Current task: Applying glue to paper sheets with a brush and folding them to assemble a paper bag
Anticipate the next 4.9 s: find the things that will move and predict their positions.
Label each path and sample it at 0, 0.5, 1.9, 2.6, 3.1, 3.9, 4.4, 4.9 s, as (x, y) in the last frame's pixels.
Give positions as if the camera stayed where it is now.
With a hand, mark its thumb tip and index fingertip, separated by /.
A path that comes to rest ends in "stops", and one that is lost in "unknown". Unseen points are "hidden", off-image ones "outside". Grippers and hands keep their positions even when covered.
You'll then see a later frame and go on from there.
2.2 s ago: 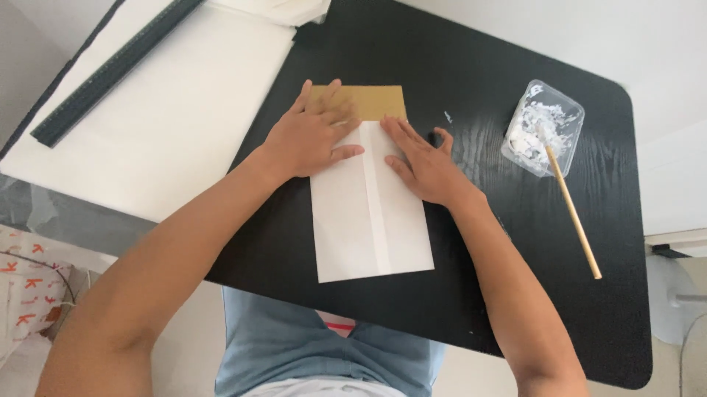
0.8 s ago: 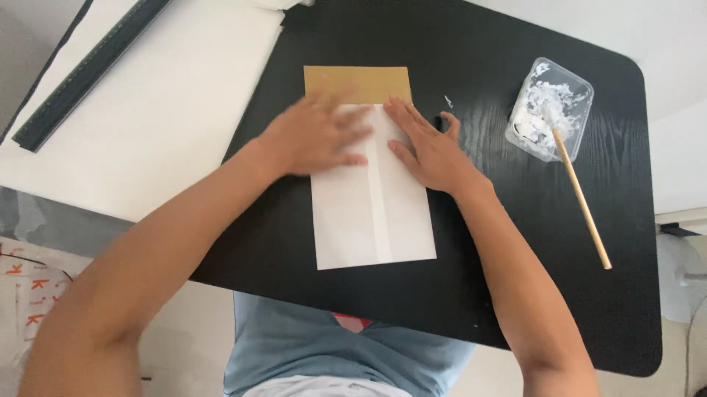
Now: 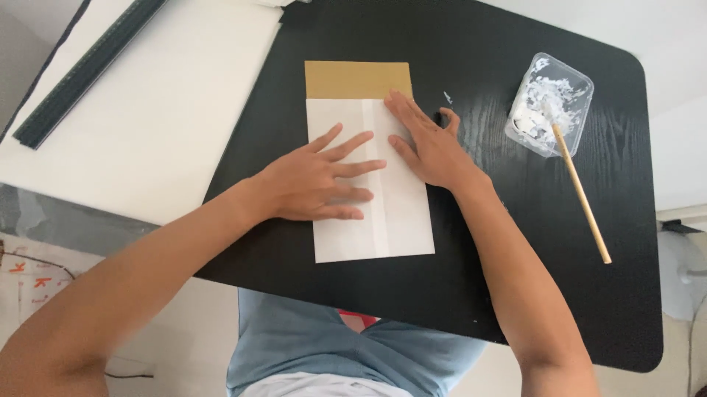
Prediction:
left hand: (362, 224)/(369, 198) (374, 133)/(372, 97) (368, 222)/(378, 185) (367, 163)/(368, 153) (352, 168)/(369, 170) (368, 199)/(344, 185) (359, 253)/(371, 216) (390, 241)/(385, 238)
right hand: (388, 136)/(388, 98) (395, 133)/(391, 96) (391, 135)/(393, 91) (391, 134)/(393, 92) (393, 133)/(396, 89) (399, 131)/(400, 94) (409, 122)/(409, 84) (408, 126)/(410, 82)

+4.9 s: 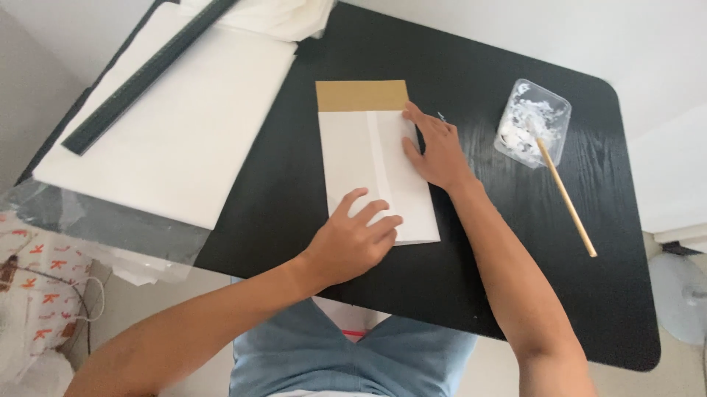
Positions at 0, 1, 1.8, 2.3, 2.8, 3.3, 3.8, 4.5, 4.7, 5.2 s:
white paper bag with brown cardboard insert: (373, 162) (374, 163) (369, 161) (369, 160) (369, 161) (366, 157) (364, 153) stops
left hand: (393, 239)/(388, 236) (375, 158)/(373, 138) (370, 154)/(371, 136) (370, 154)/(371, 134) (371, 154)/(370, 135) (367, 151)/(368, 131) (385, 225)/(392, 185) (366, 227)/(373, 198) (367, 224)/(373, 198) (352, 225)/(370, 198)
right hand: (407, 140)/(407, 102) (409, 140)/(405, 110) (406, 140)/(403, 115) (406, 139)/(403, 115) (407, 138)/(403, 115) (406, 139)/(402, 112) (404, 139)/(401, 120) stops

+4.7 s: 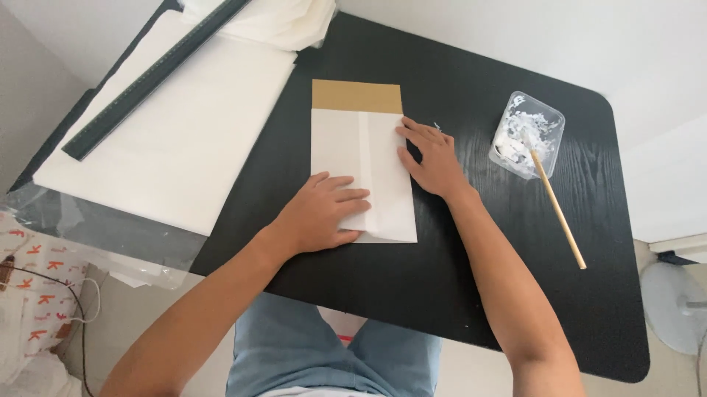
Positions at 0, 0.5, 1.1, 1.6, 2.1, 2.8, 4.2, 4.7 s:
white paper bag with brown cardboard insert: (360, 162) (360, 162) (360, 161) (360, 161) (359, 158) (355, 157) (359, 143) (364, 143)
left hand: (361, 234)/(368, 208) (347, 235)/(365, 209) (343, 216)/(358, 200) (347, 217)/(360, 199) (346, 213)/(362, 194) (342, 201)/(354, 180) (343, 186)/(351, 181) (348, 148)/(356, 154)
right hand: (401, 148)/(397, 129) (401, 148)/(397, 130) (402, 149)/(396, 128) (401, 150)/(396, 132) (400, 148)/(396, 129) (398, 150)/(398, 132) (376, 211)/(370, 152) (405, 189)/(390, 161)

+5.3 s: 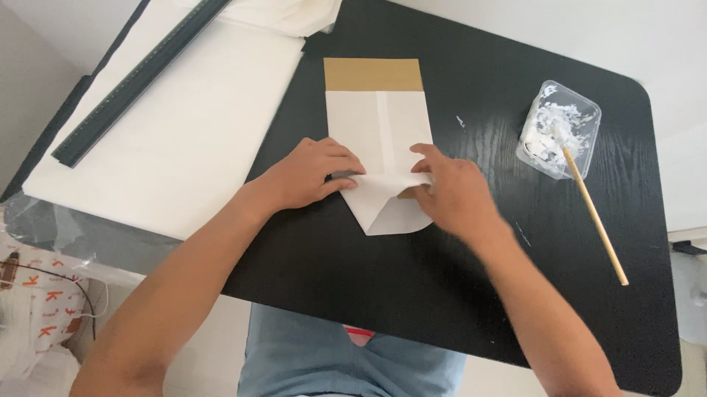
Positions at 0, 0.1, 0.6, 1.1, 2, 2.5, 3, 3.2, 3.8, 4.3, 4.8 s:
left hand: (357, 184)/(364, 172) (357, 180)/(363, 172) (358, 177)/(364, 168) (364, 178)/(366, 167) (359, 180)/(367, 172) (355, 159)/(368, 146) (347, 198)/(350, 183) (356, 192)/(350, 182) (353, 165)/(354, 158) stops
right hand: (420, 187)/(414, 156) (409, 198)/(416, 148) (428, 184)/(423, 165) (417, 176)/(415, 166) (409, 177)/(406, 164) (414, 171)/(420, 166) (414, 183)/(409, 173) (411, 176)/(412, 177) (417, 169)/(412, 168) (413, 171)/(409, 163) (411, 172)/(408, 166)

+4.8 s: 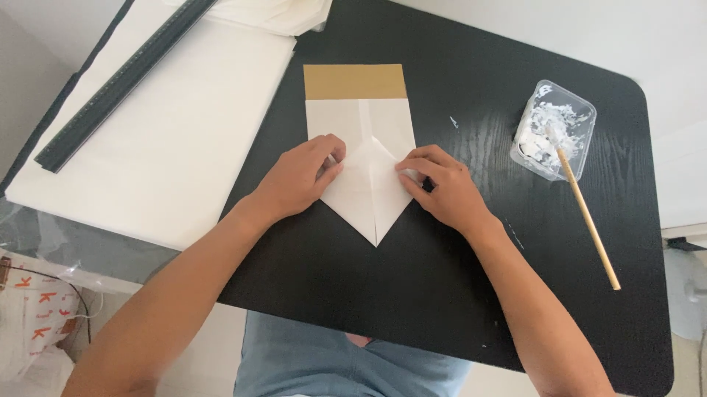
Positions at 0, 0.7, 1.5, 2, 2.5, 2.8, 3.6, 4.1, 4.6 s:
left hand: (340, 165)/(342, 161) (347, 177)/(347, 155) (339, 204)/(350, 183) (328, 205)/(334, 190) (371, 193)/(381, 171) (367, 180)/(380, 166) (378, 152)/(379, 142) (325, 202)/(337, 169) (346, 186)/(350, 169)
right hand: (402, 176)/(399, 170) (404, 182)/(396, 167) (394, 199)/(390, 180) (405, 200)/(401, 180) (402, 198)/(399, 181) (401, 197)/(398, 181) (401, 186)/(399, 171) (407, 181)/(402, 168) (400, 184)/(401, 169)

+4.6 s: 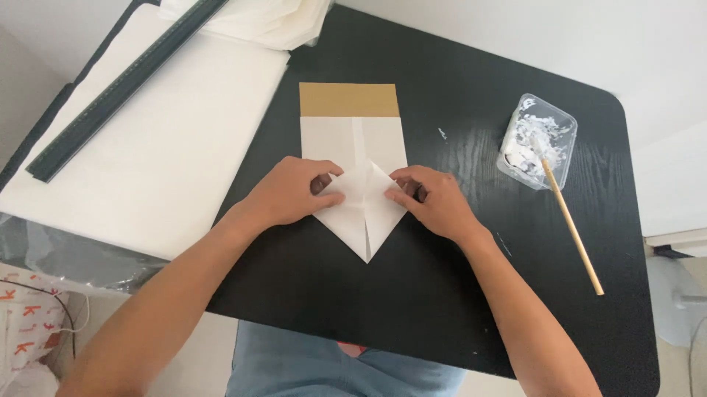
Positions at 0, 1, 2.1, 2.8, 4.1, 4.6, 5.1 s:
left hand: (337, 195)/(341, 178) (344, 191)/(342, 175) (328, 215)/(335, 191) (355, 208)/(362, 195) (364, 183)/(370, 170) (369, 175)/(370, 159) (390, 187)/(392, 189)
right hand: (390, 193)/(391, 178) (394, 190)/(389, 181) (396, 209)/(398, 190) (377, 215)/(377, 185) (384, 197)/(378, 196) (383, 192)/(378, 195) (385, 206)/(390, 198)

